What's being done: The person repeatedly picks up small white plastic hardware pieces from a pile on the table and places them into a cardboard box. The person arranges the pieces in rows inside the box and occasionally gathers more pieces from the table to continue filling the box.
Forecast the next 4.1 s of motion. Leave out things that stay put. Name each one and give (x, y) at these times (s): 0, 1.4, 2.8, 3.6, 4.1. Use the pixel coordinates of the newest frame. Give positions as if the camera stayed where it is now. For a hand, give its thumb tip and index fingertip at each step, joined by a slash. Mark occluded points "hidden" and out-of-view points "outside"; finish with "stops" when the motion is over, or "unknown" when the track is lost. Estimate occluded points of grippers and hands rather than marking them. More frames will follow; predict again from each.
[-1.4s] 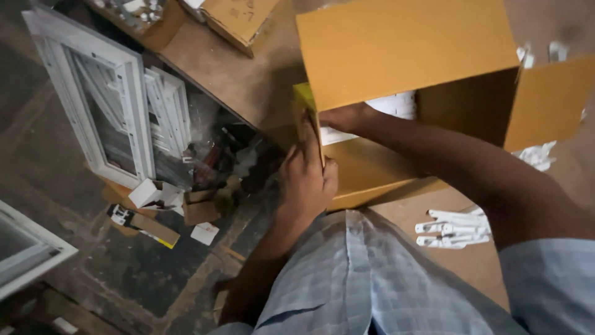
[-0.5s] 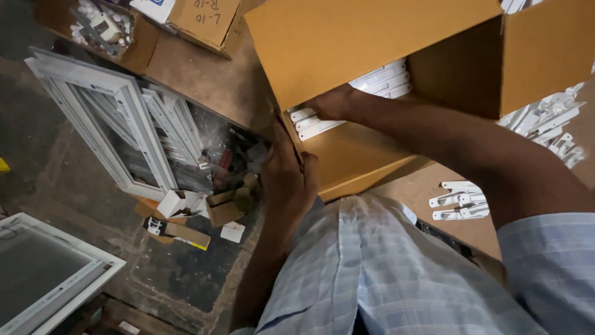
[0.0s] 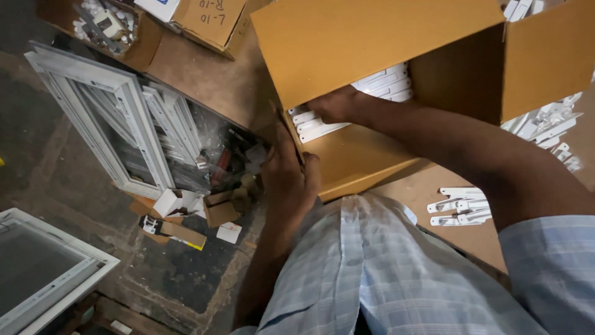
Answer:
white plastic hardware piece: (311, 115) hidden (324, 101) (317, 107) (318, 108)
right hand: (321, 110)/(304, 103) (300, 124)/(279, 104) (356, 76)/(356, 67) (348, 102)/(341, 92) (347, 107)/(343, 101)

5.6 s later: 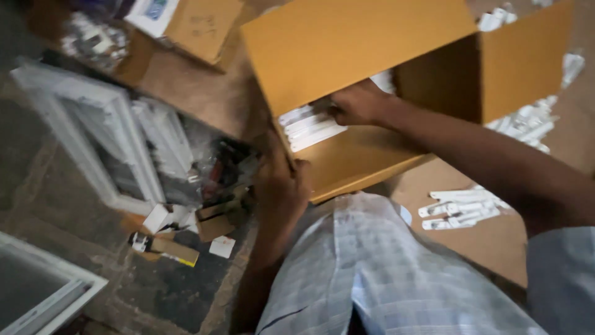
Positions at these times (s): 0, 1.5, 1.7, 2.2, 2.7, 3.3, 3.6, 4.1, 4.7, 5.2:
open brown cardboard box: (377, 98) (358, 97) (362, 96) (359, 90) (366, 87) (368, 88) (368, 88) (368, 86) (363, 93) (363, 90)
white plastic hardware piece: hidden hidden (326, 130) (303, 105) (298, 104) (298, 104) (309, 102) (330, 99) (357, 95) (328, 88)
left hand: (300, 159)/(277, 131) (275, 149)/(247, 107) (284, 154)/(245, 112) (289, 152)/(256, 110) (295, 154)/(262, 112) (294, 154)/(263, 113) (294, 155)/(263, 114) (294, 152)/(265, 112) (289, 153)/(260, 111) (294, 151)/(263, 111)
right hand: (330, 111)/(315, 104) (485, 150)/(498, 116) (350, 130)/(333, 116) (312, 101)/(311, 96) (308, 94)/(296, 87) (314, 103)/(297, 96) (307, 104)/(294, 96) (292, 112)/(281, 111) (377, 88)/(371, 81) (361, 75)/(365, 66)

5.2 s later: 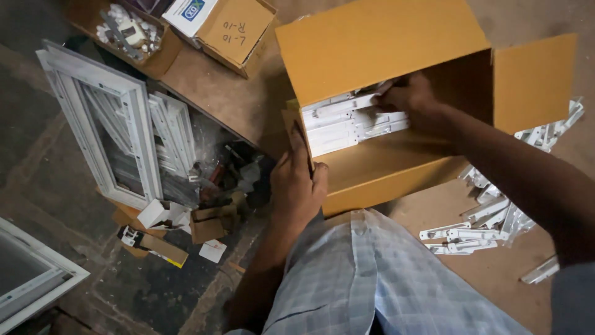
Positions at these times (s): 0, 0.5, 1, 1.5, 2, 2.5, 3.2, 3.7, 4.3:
open brown cardboard box: (395, 112) (403, 110) (401, 109) (402, 112) (402, 112) (402, 112) (388, 118) (381, 132) (382, 134)
white plastic hardware piece: (346, 104) (333, 112) (331, 114) (330, 114) (331, 115) (332, 112) (372, 106) (365, 106) (366, 106)
left hand: (320, 163)/(296, 122) (322, 163)/(297, 122) (320, 163)/(295, 121) (322, 165)/(297, 124) (324, 165)/(296, 124) (323, 166)/(298, 125) (308, 168)/(289, 132) (311, 180)/(294, 145) (310, 180)/(290, 144)
right hand: (380, 96)/(384, 88) (357, 105)/(353, 100) (358, 99)/(355, 102) (360, 91)/(357, 97) (355, 96)/(351, 101) (360, 104)/(360, 95) (398, 114)/(393, 108) (354, 115)/(361, 109) (368, 128)/(364, 111)

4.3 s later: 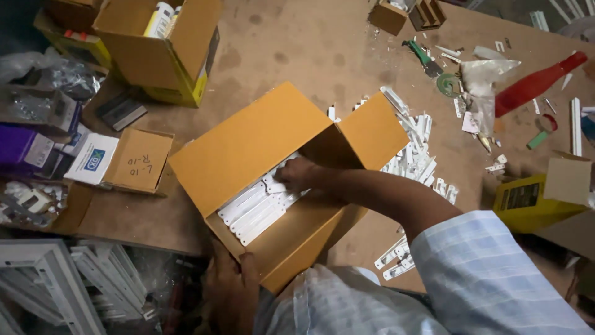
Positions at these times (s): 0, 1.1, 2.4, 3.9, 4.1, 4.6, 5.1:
open brown cardboard box: (284, 191) (279, 177) (286, 182) (274, 191) (264, 191) (251, 195) (250, 191)
white plastic hardware piece: hidden hidden hidden (399, 176) (414, 167) (259, 207) (234, 184)
left hand: (244, 253)/(214, 231) (242, 245)/(209, 220) (238, 251)/(222, 236) (224, 246)/(216, 249) (215, 251)/(207, 238) (202, 260)/(175, 235) (212, 257)/(174, 235)
right hand: (286, 191)/(278, 180) (247, 201)/(231, 193) (276, 184)/(256, 184) (408, 182)/(413, 176) (432, 173)/(431, 163) (289, 198)/(289, 183) (267, 171)/(264, 172)

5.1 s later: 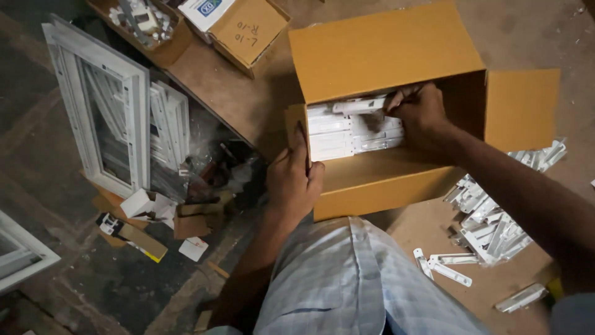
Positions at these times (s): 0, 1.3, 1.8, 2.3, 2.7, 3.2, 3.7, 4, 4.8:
open brown cardboard box: (395, 121) (406, 129) (397, 128) (401, 127) (391, 128) (370, 128) (357, 122) (381, 127) (381, 127)
white plastic hardware piece: (367, 104) (355, 113) (334, 118) (335, 114) (327, 117) (355, 125) hidden hidden hidden
bunch of white plastic pieces: hidden hidden hidden hidden hidden (502, 168) (502, 168) (502, 168) (468, 151)
left hand: (318, 163)/(299, 123) (328, 167)/(310, 129) (325, 168)/(307, 130) (329, 169)/(312, 129) (326, 167)/(309, 130) (320, 153)/(314, 140) (338, 172)/(339, 151) (525, 272)/(536, 273) (459, 140)/(432, 126)
right hand: (396, 110)/(394, 109) (393, 105)/(393, 99) (353, 116)/(358, 102) (356, 104)/(358, 106) (350, 112)/(353, 105) (577, 161)/(591, 145) outside outside outside

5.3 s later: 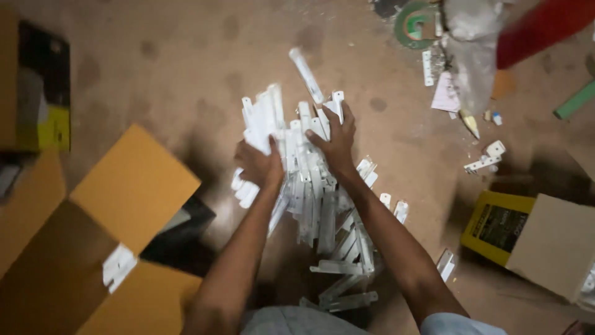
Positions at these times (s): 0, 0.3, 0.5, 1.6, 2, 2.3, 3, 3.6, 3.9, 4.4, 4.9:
bunch of white plastic pieces: (288, 135) (302, 148) (300, 145) (111, 262) (144, 251) stops
white plastic hardware piece: hidden hidden hidden (300, 61) (300, 61) (352, 55) (286, 103) (275, 112) (264, 121) hidden hidden
handful of white plastic pieces: hidden hidden hidden (269, 124) (269, 124) (269, 124) (274, 131) (271, 139) (263, 142) (275, 131) outside
left hand: (272, 137)/(242, 140) (293, 146)/(277, 153) (291, 154)/(278, 158) outside outside (285, 212)/(274, 196) (289, 150)/(259, 142) (284, 166)/(280, 156) (312, 196)/(283, 169) (215, 315)/(222, 300) outside
right hand: (312, 134)/(326, 110) (298, 168)/(312, 136) (295, 164)/(303, 144) outside/(5, 316) (254, 129)/(235, 123) (346, 69)/(366, 35) (275, 148)/(294, 124) (276, 166)/(278, 124) (271, 169)/(263, 128) (283, 158)/(286, 130) (86, 238)/(61, 197)

